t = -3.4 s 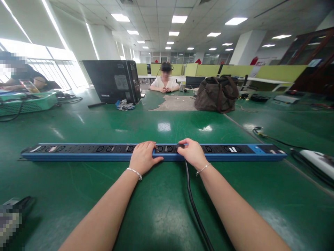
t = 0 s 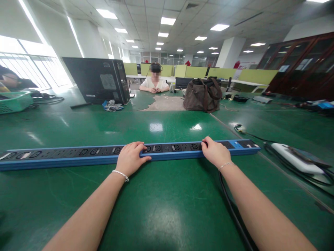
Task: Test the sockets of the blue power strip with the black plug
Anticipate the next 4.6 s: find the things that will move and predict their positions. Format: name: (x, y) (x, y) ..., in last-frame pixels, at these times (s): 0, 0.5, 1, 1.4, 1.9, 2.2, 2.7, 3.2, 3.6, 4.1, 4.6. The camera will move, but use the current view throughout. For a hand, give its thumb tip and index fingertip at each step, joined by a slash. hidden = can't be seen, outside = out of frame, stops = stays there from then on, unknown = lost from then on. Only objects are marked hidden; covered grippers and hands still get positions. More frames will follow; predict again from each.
black plug with cable: (205, 145) (205, 145) (206, 145) (206, 145) (218, 139) (229, 137) (234, 142) (231, 142) (230, 144) stops
right hand: (203, 144)/(204, 144) (203, 144)/(203, 142) (205, 147)/(203, 142) (204, 147)/(202, 142) (218, 140)/(218, 134) (231, 138)/(230, 133) (235, 140)/(234, 142) (230, 139)/(230, 141) (228, 141)/(229, 142) stops

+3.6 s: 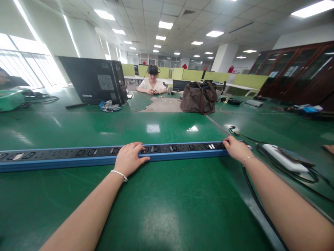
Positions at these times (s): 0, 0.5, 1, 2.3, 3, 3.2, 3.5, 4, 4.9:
black plug with cable: (225, 144) (225, 144) (224, 145) (225, 144) (229, 141) (236, 141) (241, 140) (237, 141) (231, 143)
right hand: (223, 141)/(224, 142) (223, 142)/(223, 144) (223, 142)/(224, 143) (223, 142)/(229, 149) (233, 139)/(230, 148) (238, 139)/(238, 147) (241, 138)/(241, 140) unknown

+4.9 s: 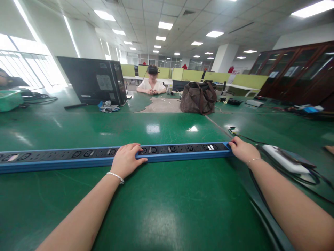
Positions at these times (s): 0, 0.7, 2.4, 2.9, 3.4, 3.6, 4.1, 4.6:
black plug with cable: (231, 144) (231, 145) (248, 136) (225, 143) stops
right hand: (230, 142)/(231, 145) (230, 142)/(231, 144) (251, 137)/(247, 141) (227, 142)/(225, 142) (226, 142)/(225, 142) (223, 143)/(223, 143) stops

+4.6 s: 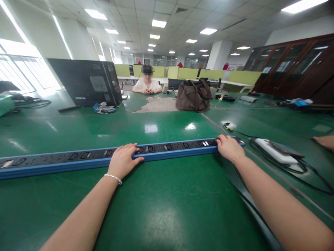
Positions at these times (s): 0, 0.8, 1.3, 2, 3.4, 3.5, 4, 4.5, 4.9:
black plug with cable: (218, 141) (220, 140) (220, 140) (221, 135) (195, 142) stops
right hand: (218, 140)/(218, 139) (218, 139)/(223, 144) (222, 138)/(226, 141) (223, 135)/(224, 135) (195, 141)/(195, 141) stops

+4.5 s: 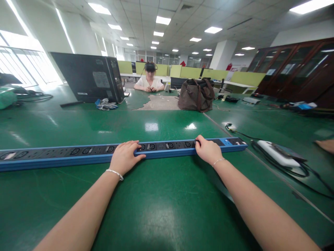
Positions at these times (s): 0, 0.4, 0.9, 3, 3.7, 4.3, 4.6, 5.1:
black plug with cable: (197, 142) (196, 143) (197, 143) (217, 135) (182, 142) (162, 143) stops
right hand: (197, 143)/(197, 141) (197, 142)/(196, 142) (197, 142)/(197, 141) (219, 133)/(219, 135) (183, 140)/(178, 137) (162, 140)/(160, 138) (159, 140)/(157, 139) (157, 142)/(157, 141)

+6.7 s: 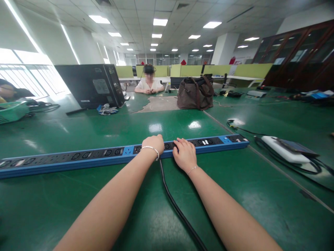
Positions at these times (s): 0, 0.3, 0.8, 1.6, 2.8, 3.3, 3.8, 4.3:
black plug with cable: (158, 146) (159, 146) (160, 145) (160, 146) (124, 148) (124, 148) (126, 148) (127, 149)
left hand: (161, 143)/(159, 142) (160, 143)/(159, 142) (160, 144)/(157, 143) (159, 144)/(157, 144) (126, 143)/(125, 145) (127, 146)/(126, 147) (129, 146)/(128, 147) (130, 147)/(129, 148)
right hand: (175, 147)/(173, 142) (167, 153)/(168, 143) stops

